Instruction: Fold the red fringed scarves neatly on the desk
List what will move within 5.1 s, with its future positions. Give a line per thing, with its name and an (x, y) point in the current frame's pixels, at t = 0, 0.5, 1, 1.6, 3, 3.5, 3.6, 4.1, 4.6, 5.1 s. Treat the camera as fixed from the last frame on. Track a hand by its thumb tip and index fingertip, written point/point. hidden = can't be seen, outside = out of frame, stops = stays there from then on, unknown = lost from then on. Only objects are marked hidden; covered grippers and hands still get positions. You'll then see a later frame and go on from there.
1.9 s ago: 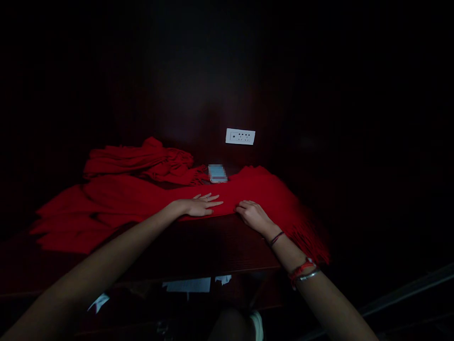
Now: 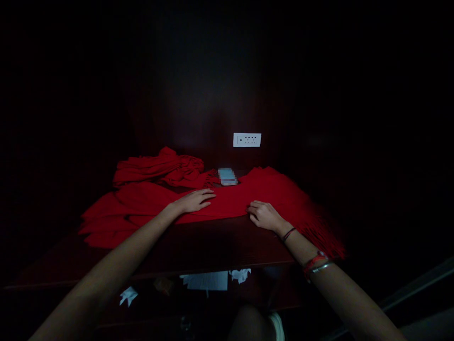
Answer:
left hand: (211, 204)/(216, 198) (201, 216)/(218, 211) (200, 213)/(216, 208) (199, 209)/(201, 210) unknown
right hand: (250, 213)/(248, 214) (244, 210)/(242, 209) (233, 215)/(229, 210) (234, 214)/(235, 216) (239, 212)/(237, 213) (237, 212)/(238, 214) (237, 213)/(237, 214) (237, 213)/(238, 215) (238, 213)/(238, 215) (238, 208)/(237, 209)

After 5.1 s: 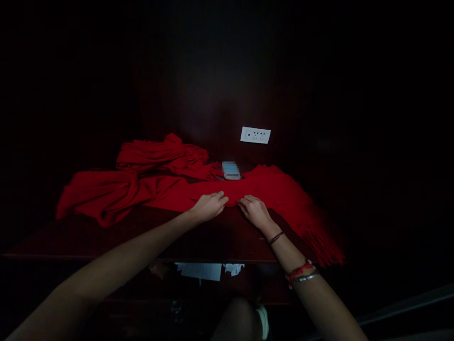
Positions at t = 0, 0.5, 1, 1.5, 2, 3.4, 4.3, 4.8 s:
left hand: (223, 206)/(224, 202) (208, 196)/(208, 198) (218, 200)/(214, 201) (217, 201)/(217, 202) (190, 186)/(195, 185) (214, 207)/(218, 207) (215, 208)/(209, 208) (215, 206)/(211, 205)

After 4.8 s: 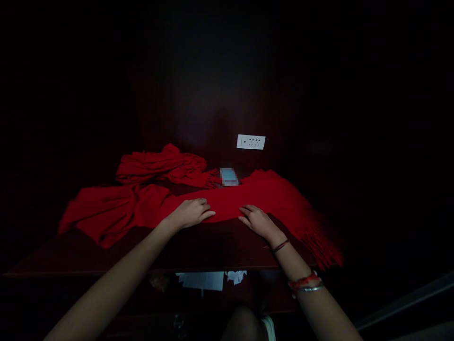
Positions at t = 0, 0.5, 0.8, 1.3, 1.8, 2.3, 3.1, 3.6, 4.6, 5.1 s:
red fringed scarf: (200, 203) (200, 205) (199, 206) (199, 205) (200, 200) (228, 183) (250, 202) (230, 200) stops
right hand: (240, 217)/(239, 209) (243, 219)/(240, 208) (242, 218)/(238, 208) (227, 219)/(225, 220) (233, 209)/(228, 204) (284, 177)/(280, 175) (303, 204)/(299, 204) (276, 211)/(272, 202) (293, 208)/(289, 206) (286, 203)/(284, 201)

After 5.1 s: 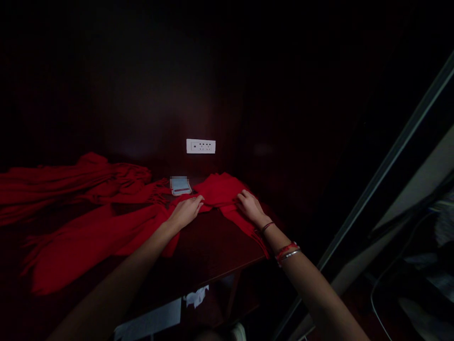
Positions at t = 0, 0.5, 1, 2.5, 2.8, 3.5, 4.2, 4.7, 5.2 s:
red fringed scarf: (179, 208) (182, 211) (182, 211) (165, 226) (151, 221) (148, 214) (149, 222) stops
left hand: (201, 204)/(202, 203) (216, 210)/(222, 206) (215, 211)/(218, 211) (122, 259)/(119, 226) (55, 211)/(61, 205) (139, 215)/(151, 201) (173, 224)/(171, 229) (165, 215)/(172, 212) (198, 219)/(196, 212)
right hand: (237, 202)/(236, 201) (241, 201)/(239, 202) (245, 204)/(244, 204) (204, 223)/(200, 215) (207, 222)/(203, 215) (209, 218)/(205, 214) (213, 218)/(211, 219) (215, 217)/(211, 215) (216, 212)/(214, 213)

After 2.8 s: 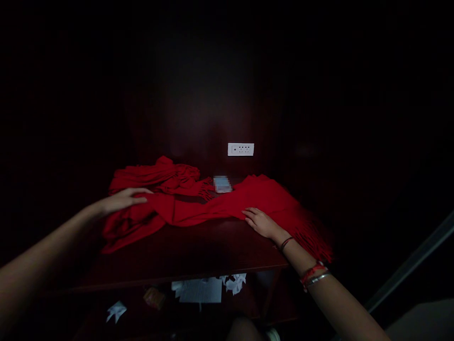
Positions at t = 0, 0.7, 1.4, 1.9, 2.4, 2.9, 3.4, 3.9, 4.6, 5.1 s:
left hand: (150, 195)/(151, 192) (194, 205)/(202, 195) (219, 216)/(216, 220) (212, 208)/(217, 206) (238, 215)/(236, 209) (219, 200)/(221, 199) (132, 194)/(137, 195) (225, 219)/(235, 214) (226, 208)/(227, 210) (227, 207)/(228, 206)
right hand: (246, 219)/(242, 212) (248, 216)/(244, 212) (252, 216)/(249, 217) (253, 215)/(249, 214) (254, 211)/(252, 212) (253, 215)/(251, 214) (253, 216)/(252, 215) (251, 216)/(249, 216) (248, 217)/(247, 211) (252, 212)/(251, 211)

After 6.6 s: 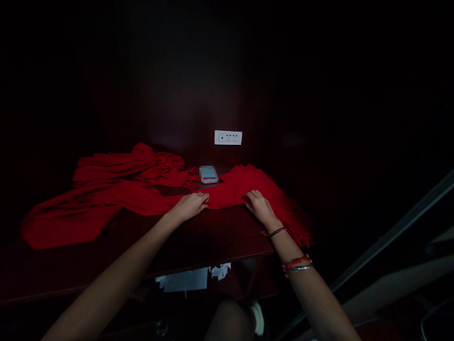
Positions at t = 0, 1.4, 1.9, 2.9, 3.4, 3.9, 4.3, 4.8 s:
left hand: (205, 204)/(205, 204) (202, 205)/(205, 206) (240, 209)/(239, 197) (241, 200)/(243, 197) (248, 198)/(251, 196) (246, 197)/(249, 195) (245, 201)/(248, 200) (232, 203)/(237, 200)
right hand: (245, 202)/(244, 199) (253, 203)/(251, 203) (252, 198)/(250, 198) (265, 197)/(263, 196) (272, 194)/(269, 191) (271, 196)/(270, 196) (275, 198)/(275, 199) (268, 193)/(267, 194)

